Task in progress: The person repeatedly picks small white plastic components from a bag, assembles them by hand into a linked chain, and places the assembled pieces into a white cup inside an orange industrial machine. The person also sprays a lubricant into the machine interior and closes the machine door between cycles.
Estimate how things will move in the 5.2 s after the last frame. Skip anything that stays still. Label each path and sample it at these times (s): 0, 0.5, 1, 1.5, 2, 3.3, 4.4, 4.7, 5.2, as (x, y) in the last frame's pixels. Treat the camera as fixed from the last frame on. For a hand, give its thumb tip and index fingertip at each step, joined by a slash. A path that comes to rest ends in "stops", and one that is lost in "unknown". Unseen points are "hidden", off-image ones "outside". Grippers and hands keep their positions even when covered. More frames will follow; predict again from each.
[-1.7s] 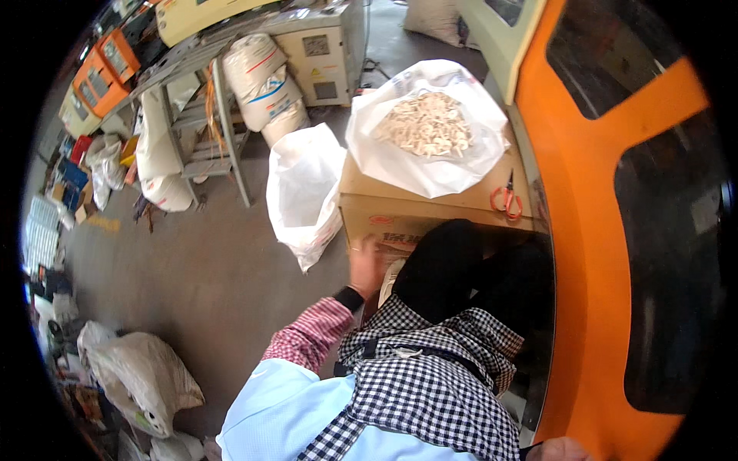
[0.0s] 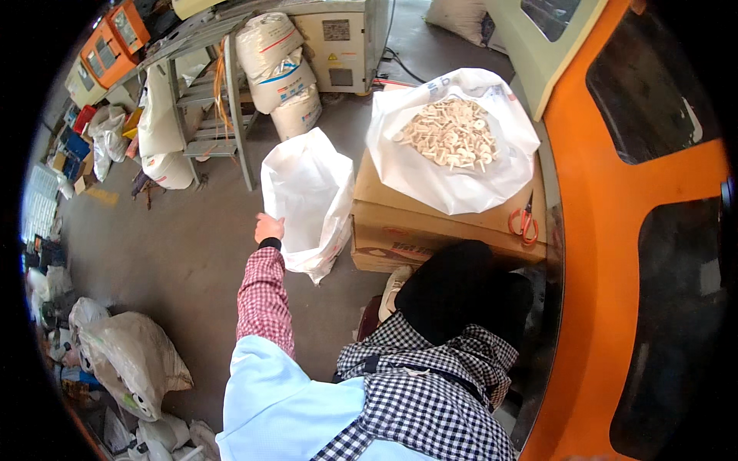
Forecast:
orange sliding machine door: (657, 323) (657, 323) (657, 323) (683, 372) (689, 305) (698, 210) stops
open white scrap sack: (308, 203) (319, 210) (329, 198) stops
white molded plastic runner: hidden hidden hidden hidden hidden hidden (712, 293) (706, 318) (548, 240)
handful of small metal pins: hidden hidden hidden hidden hidden (588, 391) (557, 346) (554, 336) (456, 299)
left hand: (281, 217)/(261, 213) (297, 242)/(291, 243) (333, 229)/(311, 212) (498, 279)/(491, 280) (543, 399)/(548, 402) (586, 389)/(592, 387) (566, 335)/(563, 344) (560, 327)/(556, 336) (466, 281)/(468, 294)
right hand: outside (608, 393)/(620, 383) unknown

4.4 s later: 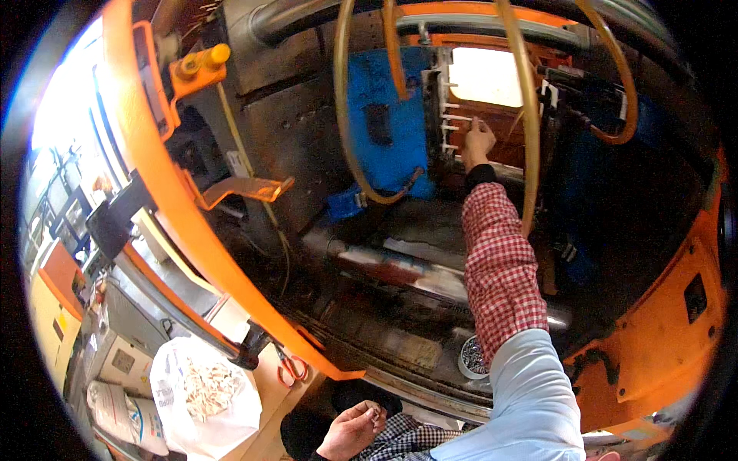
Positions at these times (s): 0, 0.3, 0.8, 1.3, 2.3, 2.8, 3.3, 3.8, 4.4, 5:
white molded plastic runner: (454, 119) (461, 154) (244, 422) (241, 420) hidden hidden hidden hidden hidden hidden
handful of small metal pins: (375, 417) (359, 421) outside (339, 414) (381, 394) (376, 395) (369, 393) (380, 339) (380, 331) (379, 385)
left hand: (368, 405)/(382, 406) (354, 411)/(362, 417) (297, 450)/(308, 453) (331, 407)/(340, 419) (377, 384)/(393, 385) (372, 382)/(388, 385) (371, 384)/(384, 385) (375, 326)/(390, 334) (374, 319)/(389, 315) (377, 376)/(393, 373)
right hand: (485, 116)/(483, 120) (498, 149)/(498, 148) (255, 403)/(252, 397) (343, 413)/(340, 405) (451, 145)/(455, 148) (448, 147)/(451, 151) (450, 154)/(449, 147) (390, 329)/(388, 318) (416, 223)/(414, 218) (450, 126)/(455, 129)

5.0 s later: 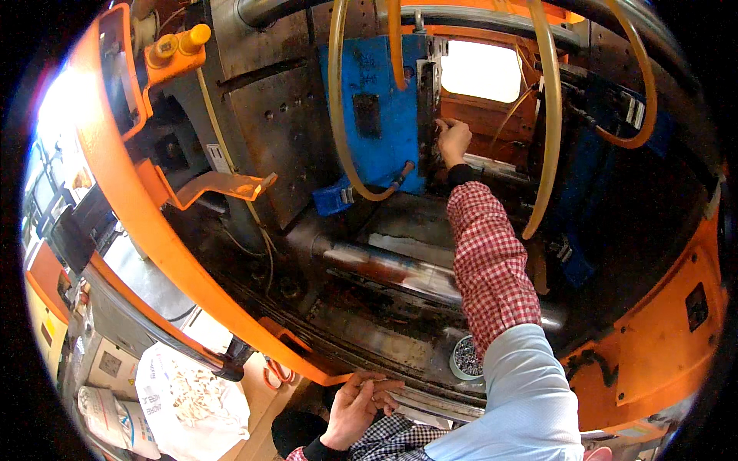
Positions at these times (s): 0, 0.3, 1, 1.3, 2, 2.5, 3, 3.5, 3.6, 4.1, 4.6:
handful of small metal pins: (369, 390) (362, 392) (358, 357) hidden hidden hidden hidden hidden hidden hidden hidden
left hand: (366, 381)/(383, 377) (357, 380)/(376, 390) (339, 341)/(380, 347) (330, 362)/(377, 364) (319, 403)/(357, 407) (319, 411)/(353, 414) (320, 418)/(350, 423) (320, 432)/(350, 436) (322, 433)/(352, 437) (335, 434)/(363, 439) (344, 433)/(368, 438)
right hand: (440, 120)/(444, 123) (444, 133)/(443, 120) (367, 355)/(365, 346) (439, 143)/(438, 140) (443, 100)/(447, 100) (445, 96)/(448, 97) (437, 113)/(440, 96) (457, 319)/(456, 299) (478, 348)/(477, 332) (486, 354)/(487, 346) (486, 356)/(485, 347)

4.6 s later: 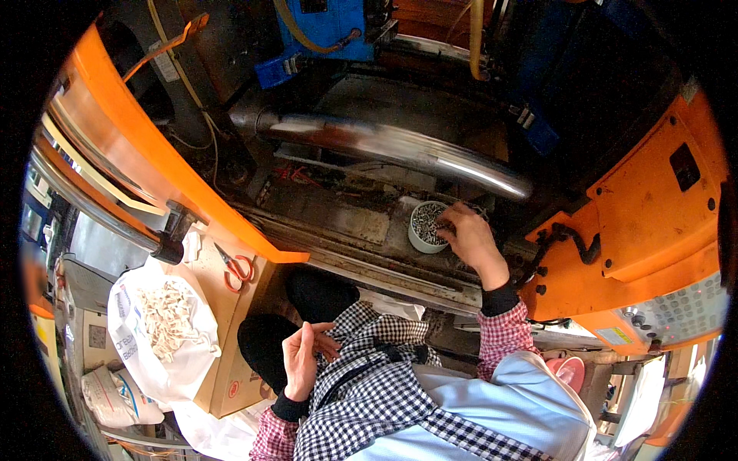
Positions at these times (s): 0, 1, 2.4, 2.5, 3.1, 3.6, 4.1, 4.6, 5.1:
orange sliding machine door: (127, 156) (127, 156) (98, 135) (111, 111) (171, 86) (313, 211) (304, 236) (155, 316) (155, 316)
white molded plastic runner: hidden hidden hidden hidden hidden hidden (194, 351) (201, 335) (204, 403)
left hand: (304, 323)/(332, 328) (263, 320)/(264, 304) (156, 238)/(142, 231) (163, 224)/(153, 215) (294, 295)/(280, 259) (561, 380)/(573, 343) (607, 388)/(604, 347) (261, 382)/(267, 375) (219, 402)/(222, 392)
right hand: (447, 230)/(446, 219) (424, 186)/(424, 189) outside outside (297, 360)/(292, 354) (316, 339)/(325, 333) (269, 332)/(271, 325) (191, 326)/(189, 317) (199, 364)/(202, 371)

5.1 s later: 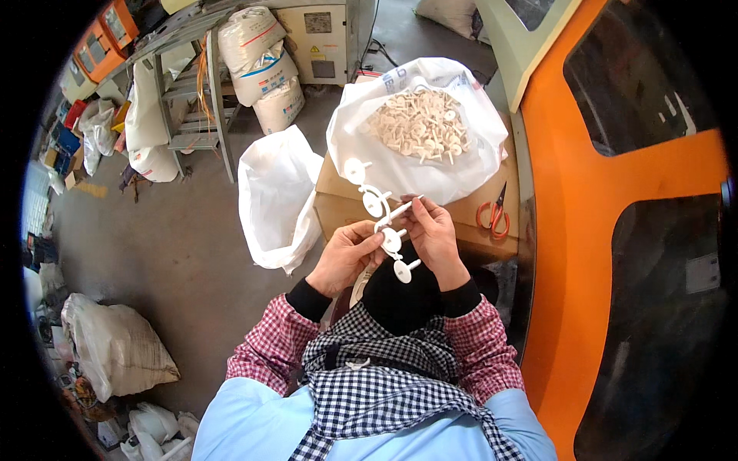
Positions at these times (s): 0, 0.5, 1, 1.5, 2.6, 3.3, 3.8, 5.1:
white molded plastic runner: (382, 219) (371, 239) (400, 279) (371, 218) (384, 257) (397, 244) (377, 241) (386, 241)
white plastic disc parts: hidden (404, 272) hidden hidden (392, 243) (415, 226) (401, 248) (389, 269)
left hand: (377, 233)/(389, 234) (376, 255)/(379, 253) (377, 269)/(386, 258) (372, 243)/(374, 241) (366, 250)/(370, 242) (374, 245)/(377, 236) (368, 244)/(382, 248) (373, 247)/(382, 252)
right hand: (418, 200)/(404, 201) (404, 280)/(396, 271) (397, 237)/(387, 257) (382, 247)/(375, 235) (394, 227)/(393, 248) (416, 224)/(408, 221) (398, 256)/(407, 243) (395, 268)/(395, 257)

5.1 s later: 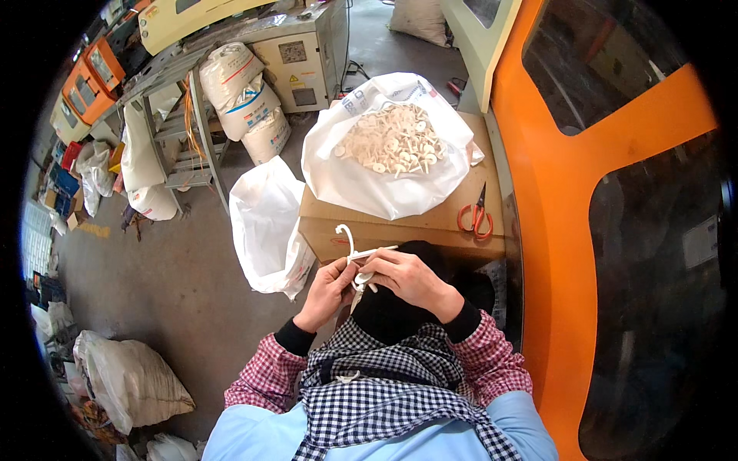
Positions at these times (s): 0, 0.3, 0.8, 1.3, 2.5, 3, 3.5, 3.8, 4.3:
orange sliding machine door: (640, 288) (640, 288) (640, 288) (640, 288) (640, 288) (669, 314) (665, 324) (669, 357) (679, 235)
white molded plastic runner: (356, 254) (354, 261) (375, 314) hidden hidden hidden hidden hidden hidden
white plastic disc parts: (364, 280) (357, 287) (378, 285) (383, 256) hidden hidden hidden hidden hidden
left hand: (350, 261)/(361, 265) (356, 272)/(370, 273) (352, 304)/(354, 292) (281, 238)/(278, 231) (390, 195)/(370, 166) unknown
right hand: (371, 278)/(369, 268) (365, 287)/(354, 275) (378, 275)/(375, 287) (390, 253)/(385, 269) (423, 272)/(429, 252) (434, 306)/(434, 303) (448, 319)/(449, 311) (459, 357)/(462, 348) (551, 398)/(559, 392)

